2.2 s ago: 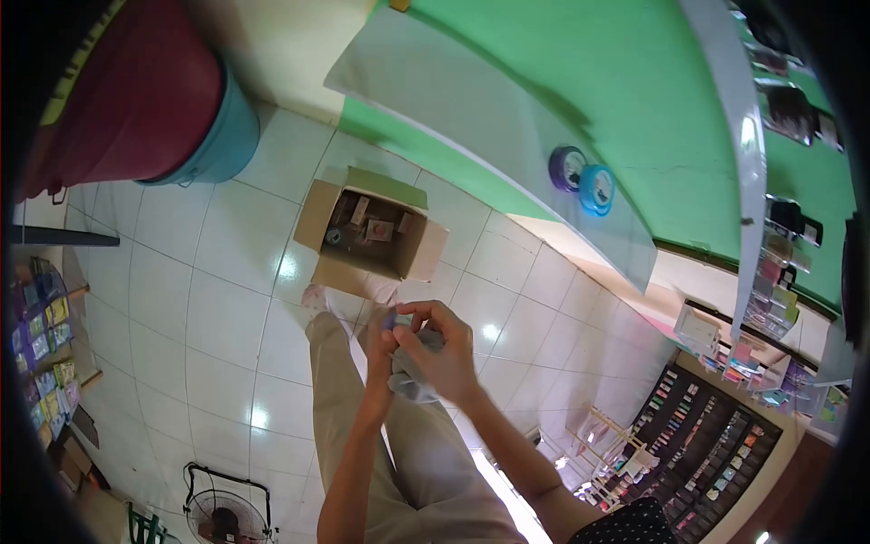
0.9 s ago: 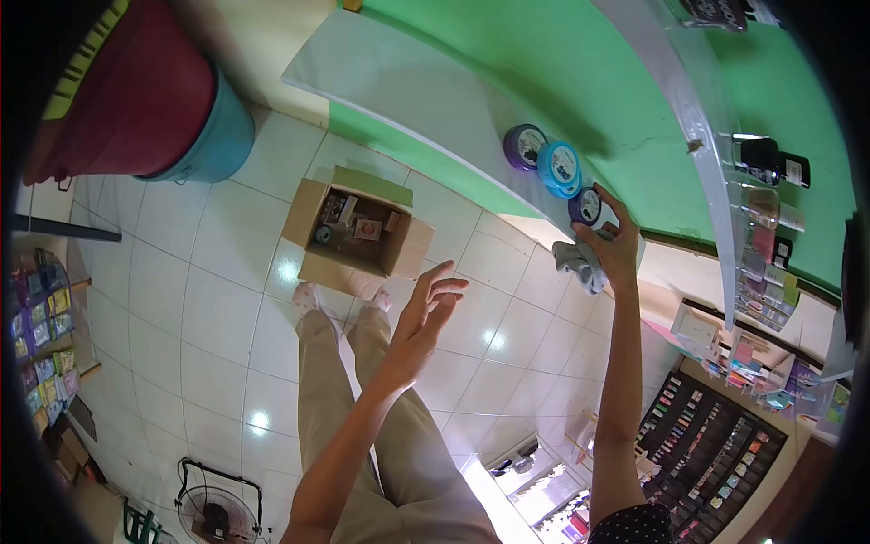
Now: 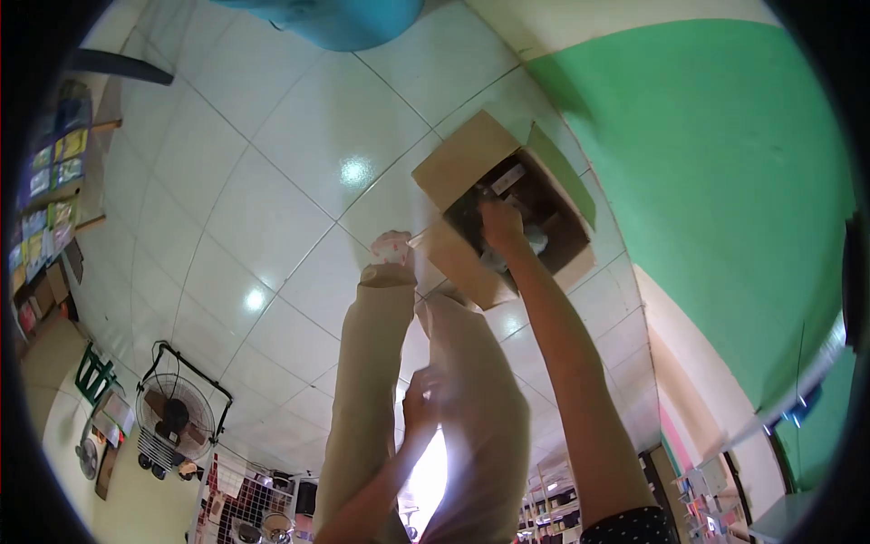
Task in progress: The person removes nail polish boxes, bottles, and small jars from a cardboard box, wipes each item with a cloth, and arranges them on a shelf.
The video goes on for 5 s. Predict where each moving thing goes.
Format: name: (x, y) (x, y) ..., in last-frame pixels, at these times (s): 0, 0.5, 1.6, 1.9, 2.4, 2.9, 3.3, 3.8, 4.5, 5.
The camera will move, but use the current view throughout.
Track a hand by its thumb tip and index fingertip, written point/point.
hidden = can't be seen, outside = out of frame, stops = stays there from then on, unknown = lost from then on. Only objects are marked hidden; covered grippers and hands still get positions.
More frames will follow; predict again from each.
grey cloth: (527, 242) (514, 216) hidden hidden (732, 466) (727, 487) (571, 518) (498, 233) (496, 244) outside
left hand: (440, 381)/(437, 366) (439, 348)/(439, 332) unknown
right hand: (485, 225)/(483, 206) (469, 201)/(469, 186) unknown

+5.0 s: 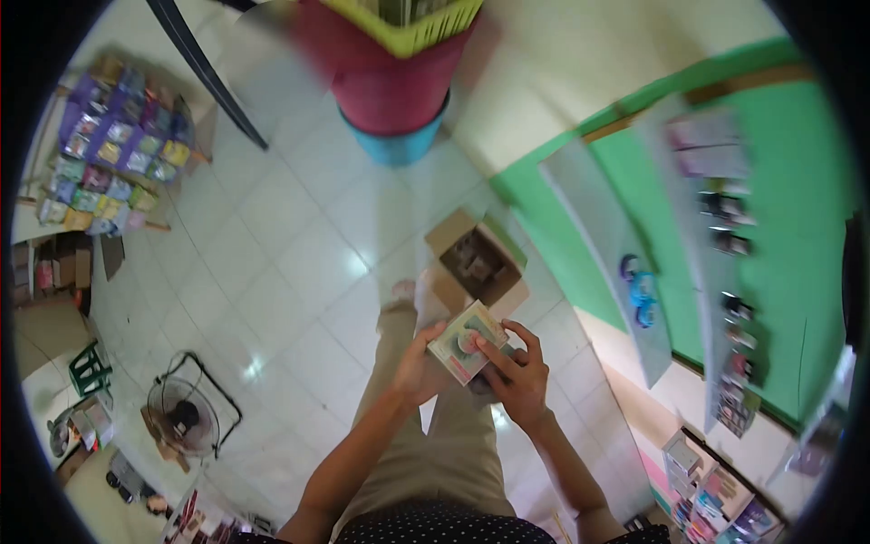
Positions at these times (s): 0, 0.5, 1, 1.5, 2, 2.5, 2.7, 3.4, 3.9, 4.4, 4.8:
grey cloth: (487, 382) (643, 535) (596, 522) (628, 377) (627, 370) (610, 393) (563, 418) (484, 306) (471, 292) (509, 392) (585, 478)
small green and pink carton: (469, 341) (678, 496) (673, 393) (666, 356) (661, 343) stops
small yellow and pink carton: hidden hidden hidden hidden hidden hidden hidden hidden (472, 265) (499, 367) (607, 461)
left hand: (437, 318)/(475, 316) (646, 444)/(678, 409) (661, 482)/(653, 409) (532, 397)/(523, 338) (399, 385)/(372, 343) (382, 383)/(358, 346) (398, 379)/(375, 346) (453, 333)/(446, 321) (443, 326)/(435, 316) (490, 360)/(494, 344) (594, 464)/(591, 427)
right hand: (487, 361)/(487, 336) (647, 523)/(670, 521) (612, 497)/(643, 468) (656, 355)/(666, 356) (650, 344)/(662, 344) (635, 373)/(651, 371) (578, 390)/(593, 380) (479, 278)/(481, 266) (467, 276)/(478, 265) (529, 360)/(533, 348) (614, 449)/(610, 456)

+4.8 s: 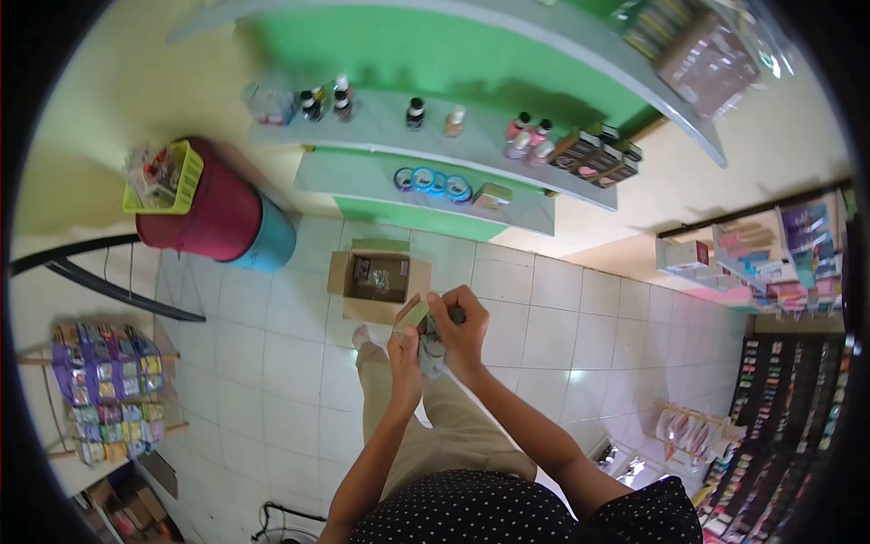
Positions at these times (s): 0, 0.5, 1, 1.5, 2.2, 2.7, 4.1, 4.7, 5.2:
grey cloth: (435, 347) (524, 326) (526, 227) (523, 254) (509, 295) (405, 321) (378, 303) (397, 312) (458, 336)
small yellow and pink carton: (411, 316) (540, 272) (524, 206) stops
small pink and olive carton: hidden hidden hidden hidden hidden hidden (351, 288) (361, 302) (431, 298)
left hand: (400, 327)/(412, 305) (524, 274)/(514, 246) (492, 203)/(507, 179) (494, 202)/(504, 182) (420, 310)/(410, 280) (381, 356)/(365, 339) (349, 316)/(362, 319) (381, 324)/(372, 308) (425, 318)/(418, 295)
right hand: (433, 304)/(441, 313) (524, 284)/(531, 265) (519, 219)/(531, 207) (516, 218)/(527, 205) (506, 300)/(515, 289) (399, 300)/(396, 293) (386, 296)/(372, 288) (400, 294)/(403, 294) (449, 324)/(453, 310)

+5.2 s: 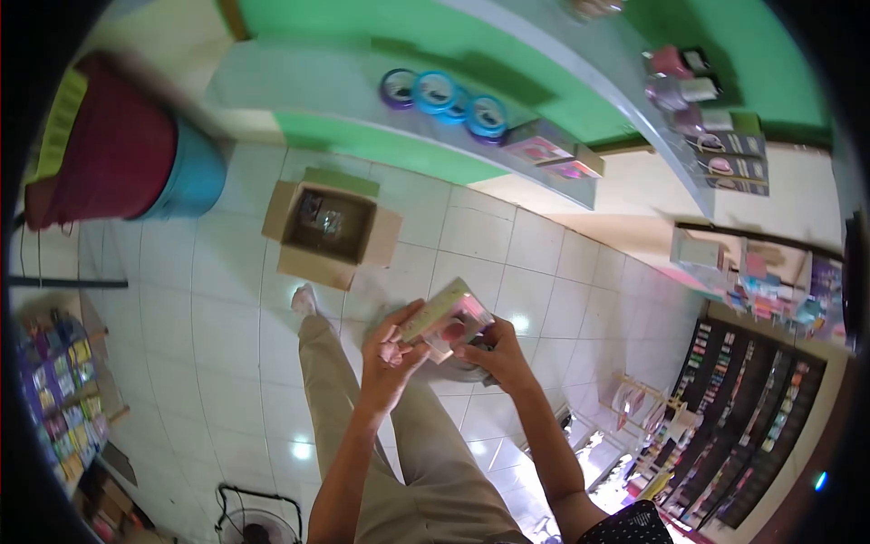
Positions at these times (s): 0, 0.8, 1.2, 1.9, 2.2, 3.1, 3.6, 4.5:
grey cloth: (473, 362) (572, 220) (546, 241) (320, 263) (326, 268) (296, 267) (357, 441) (481, 433)
small pink and olive carton: (447, 320) (606, 184) stops
small green carton: (311, 207) (311, 207) (311, 207) hidden hidden (303, 233) (283, 437) (493, 471)
left hand: (428, 344)/(410, 296) (446, 344)/(433, 309) (424, 340)/(412, 304) (329, 342)/(318, 323) (326, 333)/(317, 320) (308, 341)/(288, 323) (308, 447)/(271, 416) (412, 275)/(396, 161)
right hand: (461, 344)/(461, 315) (602, 201)/(609, 186) (600, 215)/(613, 197) (323, 238)/(325, 228) (310, 224)/(318, 200) (305, 257)/(322, 214) (329, 437)/(332, 369) (482, 480)/(497, 438)

